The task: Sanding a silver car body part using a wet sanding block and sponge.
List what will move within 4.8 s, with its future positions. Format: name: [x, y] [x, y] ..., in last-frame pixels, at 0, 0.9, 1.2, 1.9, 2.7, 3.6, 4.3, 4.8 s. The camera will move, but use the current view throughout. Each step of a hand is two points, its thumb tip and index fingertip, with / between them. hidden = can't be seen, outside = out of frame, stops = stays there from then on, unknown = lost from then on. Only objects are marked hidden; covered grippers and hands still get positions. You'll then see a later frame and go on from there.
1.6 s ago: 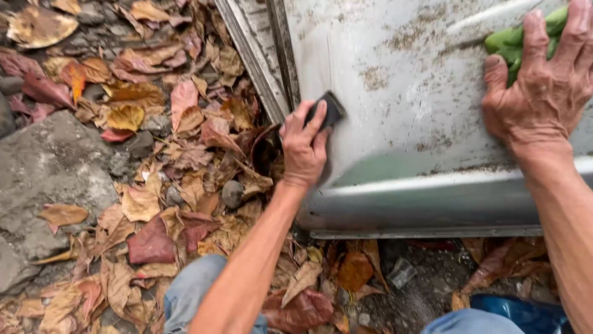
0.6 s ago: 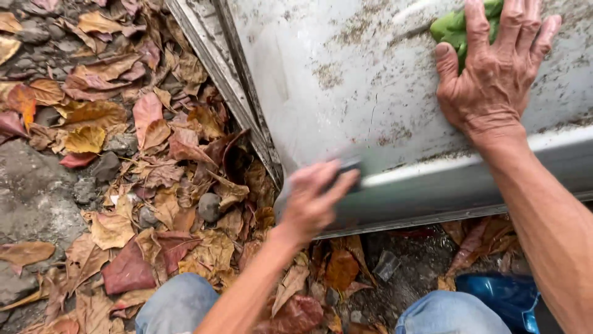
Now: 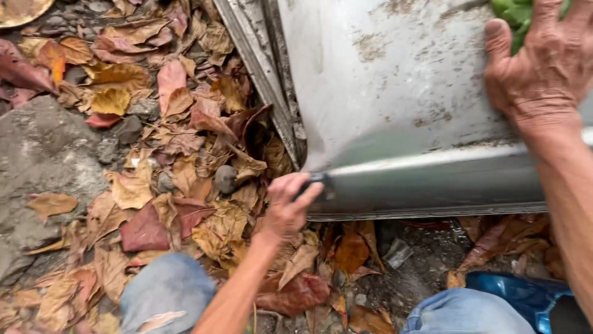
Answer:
black sanding block: [312, 187] [307, 185] [326, 174] [366, 128] [377, 144] [328, 8] outside [336, 0]
green sponge: [521, 14] [506, 30] [508, 22] outside [504, 10] [502, 11] [487, 12] [492, 16]
left hand: [314, 190]/[323, 184] [312, 189]/[324, 175] [323, 177]/[338, 168] [365, 137]/[381, 117] [373, 159]/[390, 134] [335, 11]/outside outside [329, 8]/outside
right hand: [492, 10]/outside [466, 37]/outside [459, 35]/outside [487, 23]/outside [477, 36]/outside [475, 38]/outside [458, 38]/outside [460, 39]/outside

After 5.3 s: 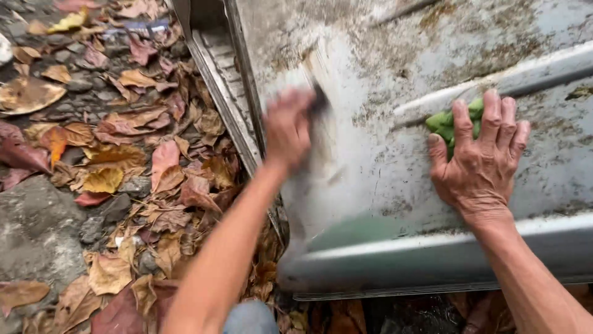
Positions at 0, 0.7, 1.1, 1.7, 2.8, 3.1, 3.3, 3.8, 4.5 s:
black sanding block: [315, 100] [285, 122] [265, 96] [318, 188] [360, 221] [410, 205] [359, 249] [383, 213] [394, 205]
green sponge: [452, 122] [443, 127] [441, 127] [450, 130] outside outside outside outside outside
left hand: [301, 116]/[313, 94] [277, 139]/[286, 111] [264, 103]/[266, 83] [323, 200]/[327, 178] [357, 235]/[380, 216] [388, 218]/[433, 199] [354, 256]/[376, 248] [372, 218]/[402, 207] [383, 210]/[404, 195]
right hand: [431, 134]/[459, 100] [422, 138]/[451, 105] [417, 138]/[447, 106] [429, 143]/[459, 109] outside outside outside outside outside

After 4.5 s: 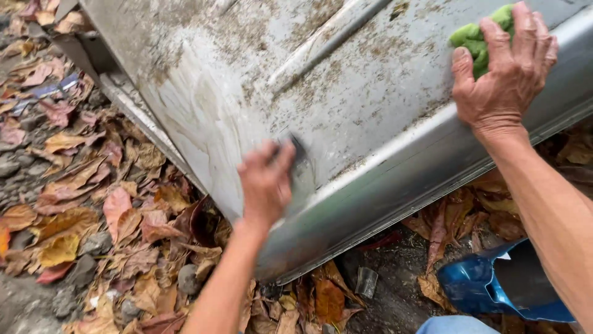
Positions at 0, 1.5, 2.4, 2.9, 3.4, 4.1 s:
black sanding block: [289, 153] [299, 113] [348, 134] [350, 151] [388, 109] [339, 97]
left hand: [283, 161]/[291, 141] [302, 127]/[306, 99] [350, 150]/[361, 123] [349, 163]/[365, 144] [383, 120]/[393, 92] [329, 95]/[331, 89]
right hand: [459, 44]/[480, 27] [466, 41]/[484, 28] [473, 41]/[485, 15] [470, 45]/[482, 26] [466, 45]/[479, 27] [461, 48]/[474, 28]

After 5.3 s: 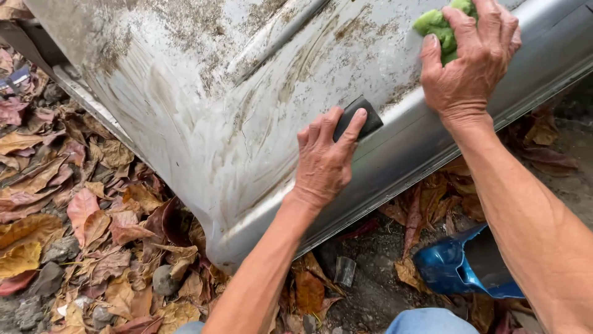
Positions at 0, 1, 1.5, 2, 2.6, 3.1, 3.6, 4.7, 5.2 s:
black sanding block: [357, 121] [350, 130] [374, 123] [448, 47] [340, 121] [288, 147] [328, 43] outside [396, 40]
green sponge: [443, 28] [542, 171] [515, 213] [494, 245] [549, 23] outside outside outside outside
left hand: [352, 141]/[361, 111] [352, 151]/[360, 122] [372, 144]/[384, 114] [439, 71]/[466, 35] [342, 144]/[351, 112] [295, 169]/[294, 139] [331, 64]/[337, 28] outside [397, 58]/[415, 21]
right hand: [432, 36]/[443, 11] [548, 168]/[538, 178] [466, 253]/[464, 251] [503, 246]/[490, 238] [538, 44]/[558, 4] outside outside outside outside

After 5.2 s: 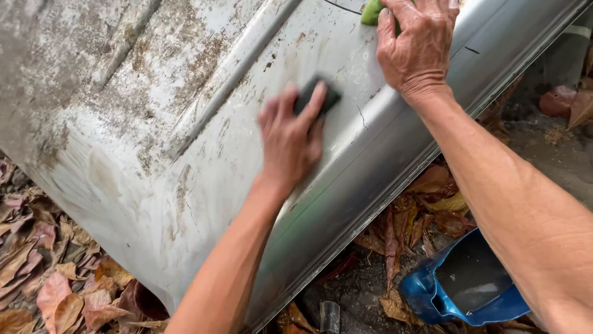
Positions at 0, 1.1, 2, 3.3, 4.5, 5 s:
black sanding block: [314, 99] [190, 140] [199, 184] [192, 181] [188, 201] [202, 128]
green sponge: [376, 12] [390, 10] [383, 22] [389, 28] stops
left hand: [321, 113]/[324, 83] [202, 154]/[197, 125] [208, 200]/[203, 172] [204, 193]/[199, 166] [186, 211]/[173, 180] [206, 141]/[193, 118]
right hand: [388, 7]/[380, 1] [375, 14]/outside [370, 33]/[381, 19] [369, 35]/[382, 18] stops

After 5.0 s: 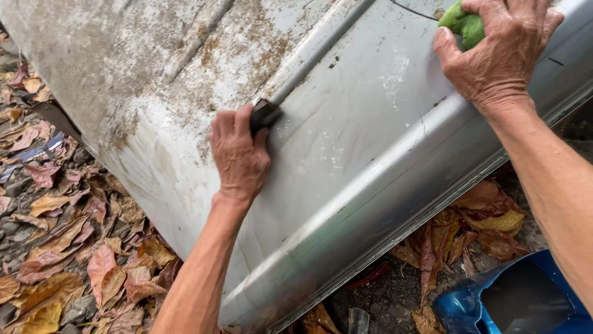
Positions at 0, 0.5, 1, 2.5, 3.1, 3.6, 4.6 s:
black sanding block: [263, 117] [263, 128] [270, 116] [346, 15] [333, 79] [325, 151] [388, 25]
green sponge: [463, 24] [476, 20] [471, 19] [473, 5] [467, 7] outside outside
left hand: [265, 130]/[257, 106] [267, 131]/[262, 108] [276, 120]/[272, 92] [337, 34]/[337, 6] [334, 94]/[305, 53] [327, 173]/[323, 143] [371, 62]/[380, 21]
right hand: [449, 29]/[467, 13] [454, 26]/[474, 11] [446, 32]/[470, 7] [451, 8]/[470, 0] [448, 11]/[469, 2] [451, 10]/outside outside

